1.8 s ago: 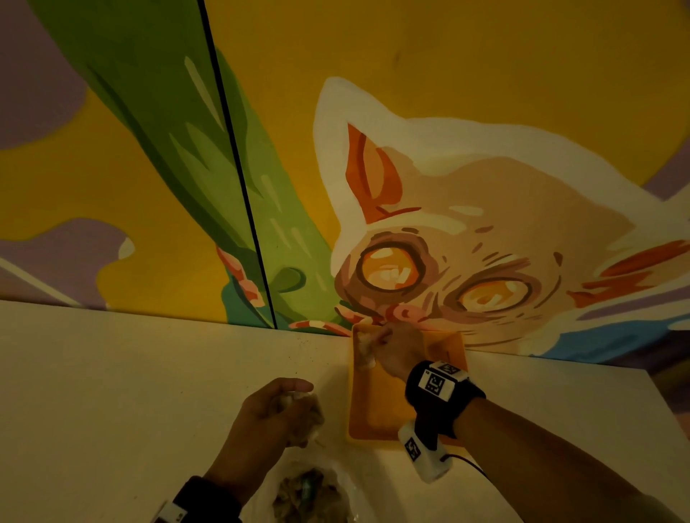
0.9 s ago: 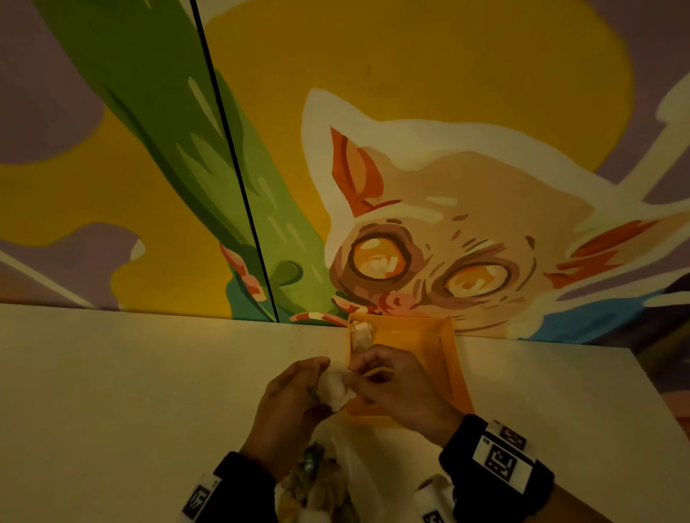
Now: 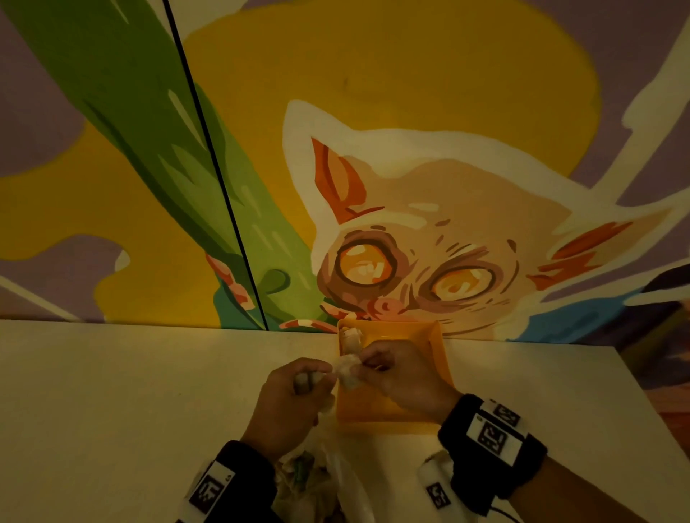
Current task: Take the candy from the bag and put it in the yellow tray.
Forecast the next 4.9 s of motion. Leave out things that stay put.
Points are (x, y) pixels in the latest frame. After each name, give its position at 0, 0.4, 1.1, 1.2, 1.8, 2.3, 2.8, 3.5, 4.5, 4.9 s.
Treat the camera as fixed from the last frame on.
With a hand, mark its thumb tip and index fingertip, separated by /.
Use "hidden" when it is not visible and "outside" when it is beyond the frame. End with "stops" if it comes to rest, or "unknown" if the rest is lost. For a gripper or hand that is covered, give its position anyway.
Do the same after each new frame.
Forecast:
white tea bag: (348, 370) (353, 347) (350, 338) (350, 337) (350, 344) (350, 344) (350, 344) hidden hidden hidden
white tea bag: (307, 382) (292, 386) (276, 387) (277, 386) (307, 390) (332, 380) (336, 370) (357, 349) (344, 340) (352, 352)
white tea bag: hidden hidden hidden hidden hidden hidden hidden (314, 403) (308, 397) (326, 394)
left hand: (329, 372)/(334, 374) (304, 378)/(309, 374) (288, 381)/(292, 377) (287, 381)/(292, 375) (325, 401)/(315, 364) (323, 398)/(335, 381) (335, 397)/(343, 374) (305, 386)/(311, 366) (300, 384)/(307, 365) (309, 381)/(315, 366)
right hand: (351, 366)/(349, 362) (365, 356)/(358, 355) (350, 352)/(357, 333) (352, 346)/(358, 337) (313, 383)/(316, 375) (337, 379)/(344, 376) (342, 369)/(351, 372) (353, 340)/(353, 337) (331, 348)/(330, 350) (330, 393)/(326, 380)

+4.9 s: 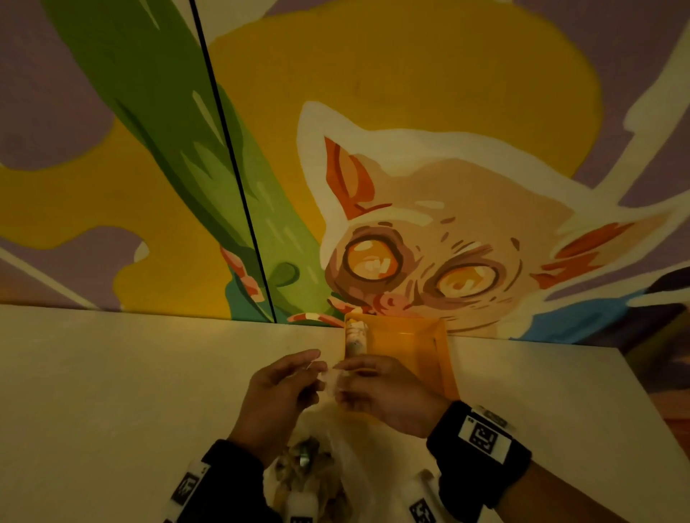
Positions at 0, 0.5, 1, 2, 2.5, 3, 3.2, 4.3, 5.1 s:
white tea bag: (332, 382) (351, 372) (366, 361) (358, 345) (357, 351) (358, 348) (357, 349) (357, 348) hidden
white tea bag: hidden hidden (304, 379) (288, 385) (309, 390) (307, 392) (305, 395) (332, 384) (338, 381)
left hand: (316, 369)/(322, 355) (340, 379)/(347, 381) (322, 371)/(328, 359) (298, 379)/(306, 361) (318, 398)/(325, 365) (315, 382)/(323, 365) (312, 384)/(322, 368) (326, 382)/(333, 384) (330, 368)/(341, 377)
right hand: (336, 380)/(333, 369) (346, 374)/(344, 367) (361, 366)/(365, 365) (365, 350)/(364, 345) (358, 370)/(354, 366) (359, 372)/(361, 362) (354, 372)/(362, 348) (352, 358)/(352, 357) (333, 365)/(334, 366)

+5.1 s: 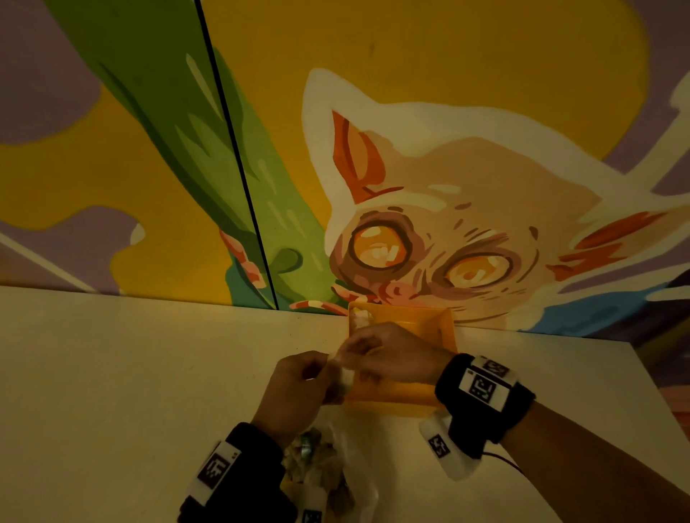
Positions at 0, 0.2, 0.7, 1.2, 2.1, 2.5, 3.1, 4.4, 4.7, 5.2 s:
white tea bag: (342, 373) (359, 361) (372, 359) (362, 345) (360, 391) stops
tea bag with yellow tag: hidden hidden hidden hidden hidden hidden (325, 501) (334, 518) (347, 503) (355, 470)
white tea bag: hidden hidden hidden hidden hidden hidden (292, 490) (287, 464) (291, 473) (314, 471)
left hand: (334, 359)/(346, 369) (359, 371)/(362, 363) (348, 376)/(357, 370) (315, 385)/(326, 379) (348, 501)/(338, 487) (318, 495)/(321, 508) (318, 513)/(318, 500) (290, 452)/(296, 467) (305, 466)/(318, 479) (324, 480)/(331, 458)
right hand: (337, 356)/(338, 357) (358, 356)/(359, 354) (375, 359)/(372, 353) (364, 347)/(363, 347) (354, 510)/(349, 515) (352, 516)/(347, 511) (322, 507)/(332, 501) (325, 520)/(334, 511) (339, 504)/(344, 495) (339, 474)/(338, 462)

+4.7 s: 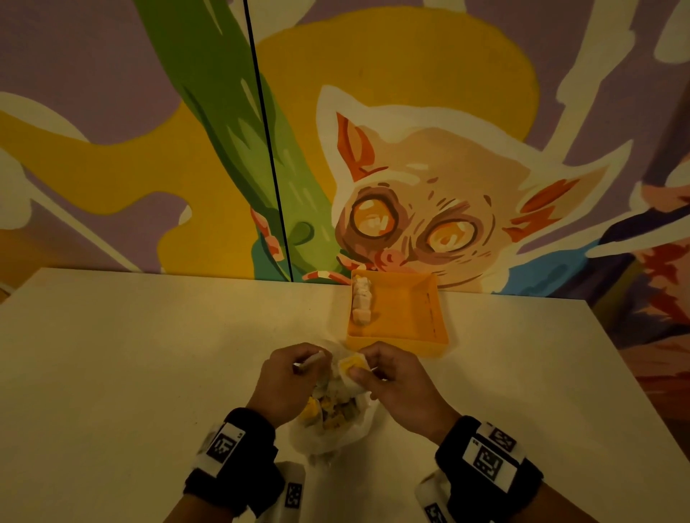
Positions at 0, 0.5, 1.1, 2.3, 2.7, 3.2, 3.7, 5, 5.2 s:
tea bag with yellow tag: (354, 369) (359, 359) (369, 314) (361, 294) hidden hidden hidden (360, 313) (360, 313)
white tea bag: (314, 361) (330, 357) (331, 322) (334, 320) (343, 321) (339, 318) (368, 311) (358, 327) (358, 327)
left hand: (323, 358)/(333, 363) (337, 362)/(341, 350) (327, 323)/(337, 318) (339, 333)/(335, 311) (348, 327)/(343, 310) (344, 329)/(336, 311) (318, 338)/(323, 329) (357, 406)/(342, 372) (350, 409)/(347, 394)
right hand: (349, 369)/(352, 364) (348, 360)/(347, 355) (368, 311)/(367, 305) (351, 298)/(349, 296) (352, 308)/(352, 306) (338, 314)/(338, 312) (363, 307)/(365, 307) (364, 394)/(360, 395) (372, 407)/(365, 410)

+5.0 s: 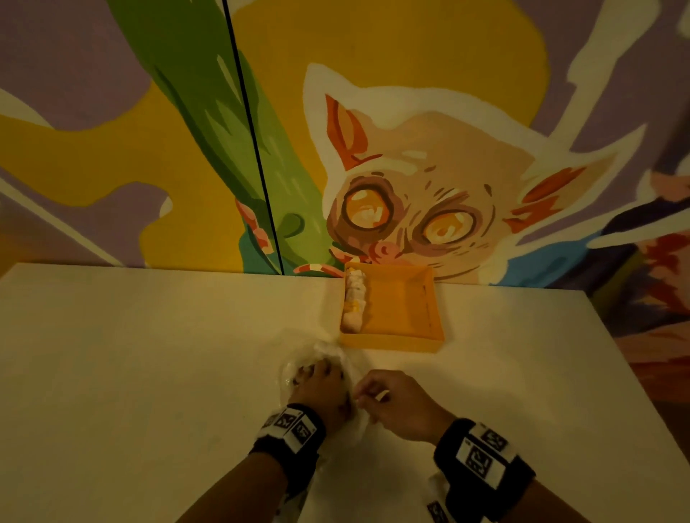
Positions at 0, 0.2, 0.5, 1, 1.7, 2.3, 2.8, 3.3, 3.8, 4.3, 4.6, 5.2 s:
white tea bag: hidden hidden (331, 401) (326, 397) (317, 397) (322, 390) (320, 403) (332, 395) (333, 374) (334, 347) (348, 356) (346, 358)
left hand: (351, 405)/(336, 370) (344, 409)/(340, 393) (335, 404)/(337, 410) (319, 384)/(328, 395) (313, 382)/(324, 384) (312, 376)/(322, 373) (301, 374)/(311, 369) (339, 383)/(338, 400) (327, 373)/(335, 372) (319, 346)/(328, 359) (304, 360)/(320, 360) (335, 405)/(329, 382)
right hand: (358, 396)/(353, 398) (365, 409)/(358, 413) (352, 415)/(346, 412) (325, 405)/(320, 389) (319, 385)/(330, 373) (326, 392)/(332, 384) (322, 408)/(331, 393) (339, 405)/(343, 383) (331, 380)/(327, 367) (338, 345)/(341, 341) (350, 342)/(353, 343) (344, 346)/(341, 336)

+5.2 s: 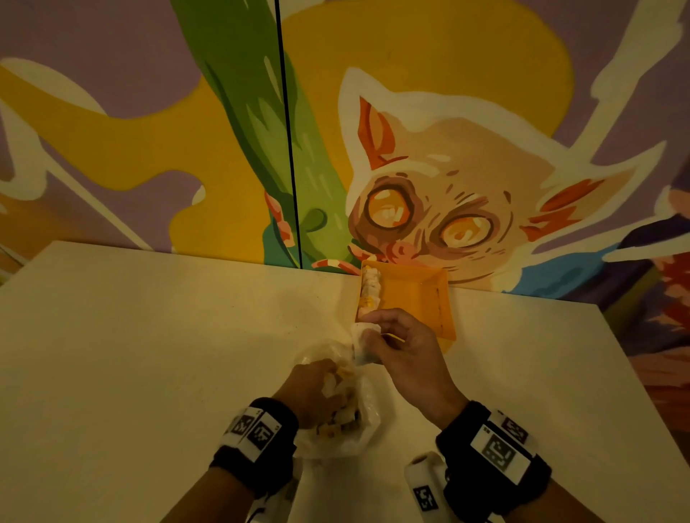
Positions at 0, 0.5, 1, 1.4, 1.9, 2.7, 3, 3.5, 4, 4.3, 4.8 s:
white tea bag: (365, 342) (380, 329) (378, 323) (371, 332) (358, 345) (389, 317) (377, 334) (377, 333) (386, 304) (380, 308) (370, 313)
tea bag with yellow and green tags: hidden (330, 366) (342, 330) (344, 331) (341, 332) (330, 353) (341, 339) (349, 325) (333, 310) (327, 307) (353, 312)
left hand: (349, 390)/(343, 369) (340, 364)/(334, 382) (336, 327)/(333, 346) (340, 329)/(357, 341) (344, 326)/(363, 333) (329, 347)/(347, 357) (338, 341)/(353, 320) (345, 320)/(352, 332) (319, 308)/(326, 321) (314, 306)/(320, 314) (340, 313)/(350, 317)
right hand: (364, 331)/(362, 321) (380, 318)/(379, 304) (378, 312)/(375, 299) (370, 318)/(368, 314) (347, 346)/(351, 334) (386, 308)/(382, 308) (371, 324)/(369, 312) (372, 319)/(369, 316) (381, 290)/(380, 289) (373, 299)/(373, 296) (366, 308)/(367, 308)

